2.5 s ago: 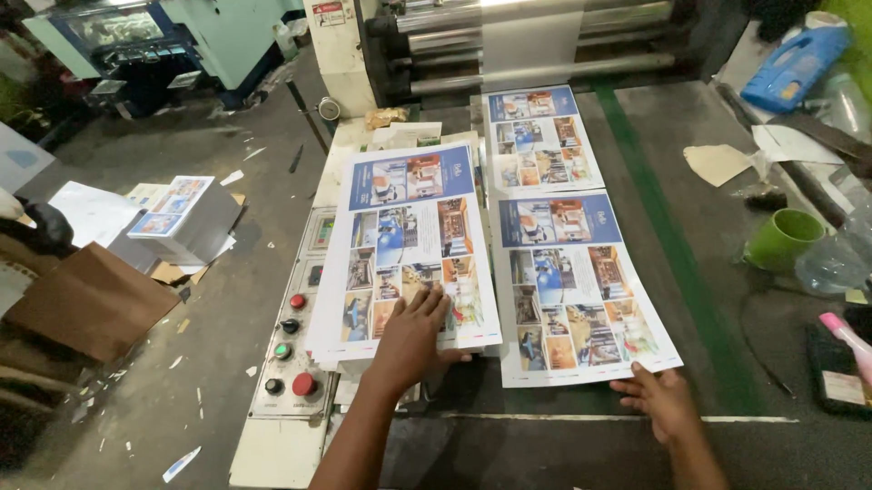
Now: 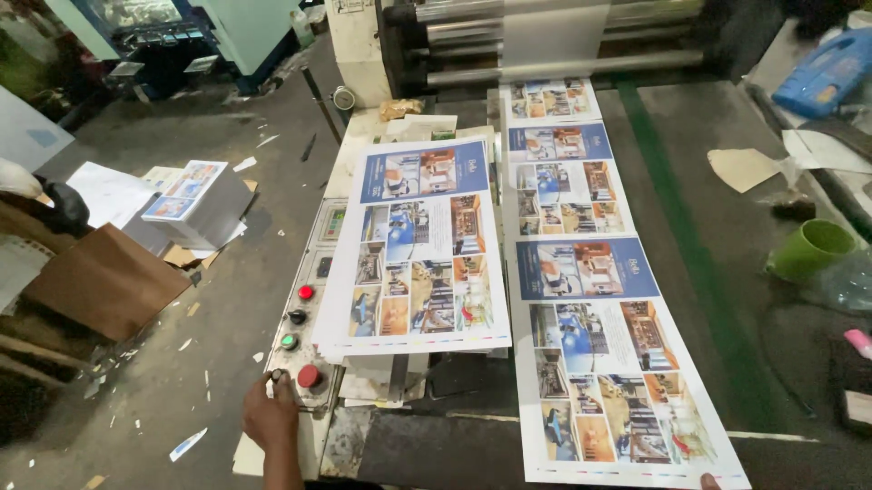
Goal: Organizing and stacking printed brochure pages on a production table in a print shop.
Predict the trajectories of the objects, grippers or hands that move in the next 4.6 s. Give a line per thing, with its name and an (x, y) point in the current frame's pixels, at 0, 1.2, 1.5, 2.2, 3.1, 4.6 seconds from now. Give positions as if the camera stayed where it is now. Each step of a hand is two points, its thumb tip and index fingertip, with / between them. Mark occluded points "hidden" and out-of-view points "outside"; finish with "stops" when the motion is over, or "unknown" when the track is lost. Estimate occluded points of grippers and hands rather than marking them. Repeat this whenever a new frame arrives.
printed brochure sheet: (606, 351) (620, 287) (594, 259) stops
printed brochure sheet: (424, 242) (424, 242) (420, 242) (482, 250) (607, 338) (604, 144)
printed brochure sheet: hidden hidden hidden (362, 265) (432, 230) (610, 323)
left hand: (287, 375)/(270, 374) (457, 356)/(433, 301) (440, 353)/(436, 327) (529, 390)/(533, 359) (430, 335)/(427, 323) (438, 358)/(413, 302)
right hand: (723, 471)/(723, 449) (665, 371)/(658, 367) (656, 376)/(668, 369) (566, 380)/(558, 355) (687, 471)/(690, 444) (683, 444)/(688, 416)

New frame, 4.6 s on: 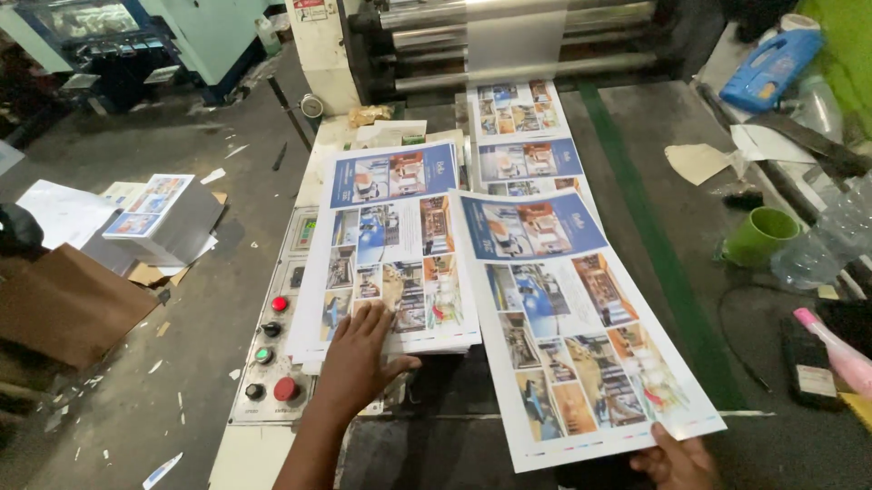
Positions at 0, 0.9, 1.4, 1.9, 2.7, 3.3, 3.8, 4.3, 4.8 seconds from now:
printed brochure sheet: (572, 316) (584, 307) (541, 151) stops
printed brochure sheet: (395, 242) (400, 232) (396, 231) (462, 276) (588, 350) (574, 305) (534, 170) stops
printed brochure sheet: hidden hidden hidden (347, 257) (395, 233) (399, 232) (446, 270) (546, 326) (596, 354)
left hand: (415, 361)/(388, 307) (400, 346)/(395, 324) (376, 332)/(373, 327) (489, 389)/(494, 357) (382, 344)/(383, 320) (386, 344)/(389, 325) (464, 378)/(467, 351) (297, 350)/(284, 343) (271, 376)/(254, 384)
right hand: (656, 429)/(659, 403) (622, 417)/(621, 404) (623, 421)/(627, 408) (548, 386)/(539, 364) (683, 469)/(687, 447) (644, 406)/(642, 399) (581, 405)/(575, 388) unknown

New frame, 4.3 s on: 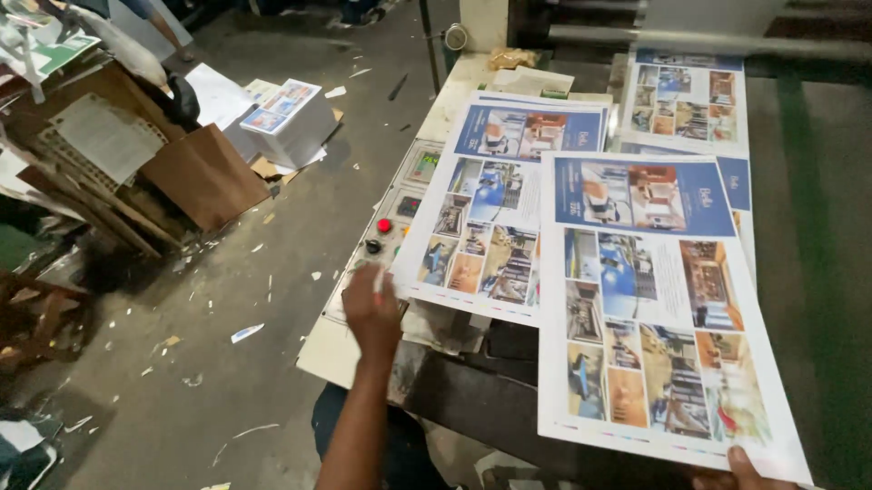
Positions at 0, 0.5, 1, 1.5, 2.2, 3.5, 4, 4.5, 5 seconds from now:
printed brochure sheet: (661, 337) (689, 381) (692, 368) (710, 301) (826, 75) stops
printed brochure sheet: (493, 211) (493, 211) (493, 211) (493, 211) (578, 216) (704, 335) (701, 247) (798, 110) (798, 110)
printed brochure sheet: hidden hidden hidden hidden hidden (567, 219) (556, 218) (686, 265) (720, 341)
left hand: (387, 278)/(378, 267) (351, 294)/(336, 296) (346, 292)/(335, 288) (452, 293)/(443, 261) (514, 323)/(520, 308) (490, 338)/(503, 306) (483, 326)/(498, 298) (597, 403)/(606, 362) (519, 328)/(495, 267)

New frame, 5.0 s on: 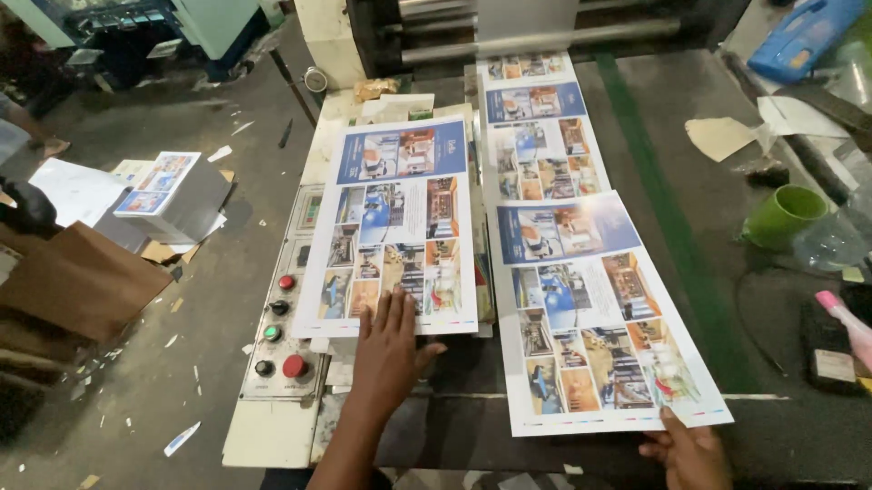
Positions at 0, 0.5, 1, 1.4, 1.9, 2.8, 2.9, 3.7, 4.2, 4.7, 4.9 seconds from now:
printed brochure sheet: (593, 310) (574, 280) (545, 94) (545, 94) (545, 94) (545, 94) (545, 94) (545, 94) (545, 94) hidden hidden
printed brochure sheet: (398, 222) (406, 239) (441, 286) (518, 295) (594, 332) (532, 99) stops
printed brochure sheet: hidden hidden (347, 252) (347, 252) (347, 252) (413, 264) (449, 293) (597, 338) (579, 298) (524, 77) (524, 77)
printed brochure sheet: hidden hidden hidden hidden hidden (325, 256) (325, 256) (325, 256) (397, 231) (389, 243) (391, 245)
left hand: (442, 347)/(404, 295) (424, 338)/(417, 318) (485, 372)/(480, 350) (469, 354)/(461, 325) (427, 350)/(404, 306) (453, 353)/(451, 332) (509, 382)/(502, 362) (429, 353)/(417, 318) (410, 318)/(402, 318) (398, 329)/(382, 332) (361, 297)/(353, 316)
right hand: (664, 412)/(671, 392) (622, 360)/(620, 353) (559, 382)/(551, 361) (616, 384)/(607, 371) (672, 446)/(674, 425) (591, 389)/(587, 370) (550, 403)/(539, 371) (688, 454)/(688, 429) (644, 396)/(640, 383) (619, 398)/(617, 382) (601, 397)/(593, 378)

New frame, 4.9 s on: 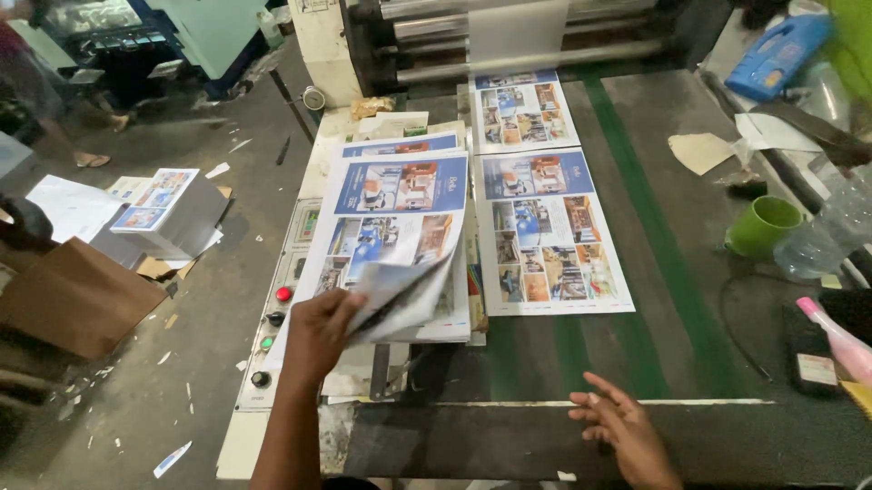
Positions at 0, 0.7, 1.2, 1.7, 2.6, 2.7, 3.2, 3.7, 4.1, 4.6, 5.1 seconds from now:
printed brochure sheet: (388, 245) (489, 277) (583, 296) (553, 248) (519, 96) stops
printed brochure sheet: hidden (358, 261) (399, 248) (393, 253) (572, 300) (587, 313) (568, 287) (565, 217) stops
printed brochure sheet: hidden hidden hidden hidden (391, 236) (391, 236) (398, 234) (421, 248) (495, 290) (592, 334) (570, 293)
printed brochure sheet: hidden hidden hidden hidden hidden hidden hidden (346, 244) (346, 244) (346, 244) (403, 228)
left hand: (359, 298)/(352, 317) (527, 400)/(523, 365) (413, 368)/(410, 334) (411, 350)/(409, 328) (427, 354)/(390, 306) (425, 356)/(392, 309) (410, 336)/(400, 317) (458, 347)/(455, 330) (494, 374)/(487, 345) (411, 345)/(404, 313) (405, 328)/(397, 325)
right hand: (596, 396)/(588, 378) (590, 382)/(579, 368) (680, 405)/(676, 391) (624, 329)/(621, 325) (666, 412)/(667, 392) (672, 422)/(676, 402) (631, 379)/(627, 368) (585, 381)/(581, 362) (605, 382)/(596, 371) (685, 449)/(687, 426) (635, 391)/(631, 381)

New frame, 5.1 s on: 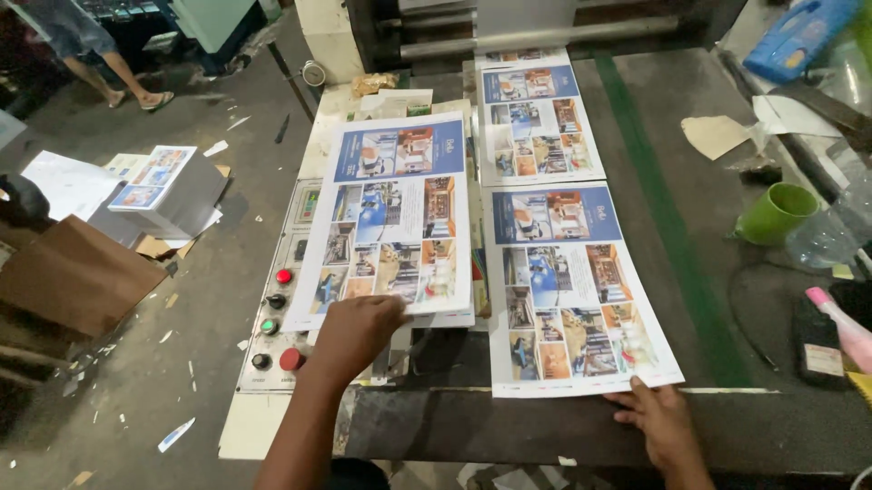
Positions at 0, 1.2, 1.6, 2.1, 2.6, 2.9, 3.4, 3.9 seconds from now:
printed brochure sheet: (572, 283) (537, 103) (537, 103) (537, 103) (537, 103) (537, 103) (537, 103) hidden
printed brochure sheet: (395, 218) (480, 274) (586, 287) (572, 261) (581, 205) stops
printed brochure sheet: hidden (352, 231) (352, 231) (401, 238) (382, 217) (483, 244) (580, 304) (582, 292)
printed brochure sheet: hidden hidden hidden hidden (436, 294) (436, 294) (398, 243) (396, 242)
left hand: (402, 315)/(395, 312) (517, 406)/(530, 379) (434, 351)/(406, 307) (417, 357)/(415, 325) (375, 297)/(376, 285) (521, 388)/(523, 365) (423, 360)/(415, 326) (411, 349)/(414, 333)
right hand: (634, 381)/(630, 370) (561, 370)/(549, 358) (679, 411)/(681, 390) (635, 353)/(635, 345) (602, 375)/(597, 357) (559, 379)/(549, 368) (670, 416)/(669, 403) (650, 391)/(649, 382)

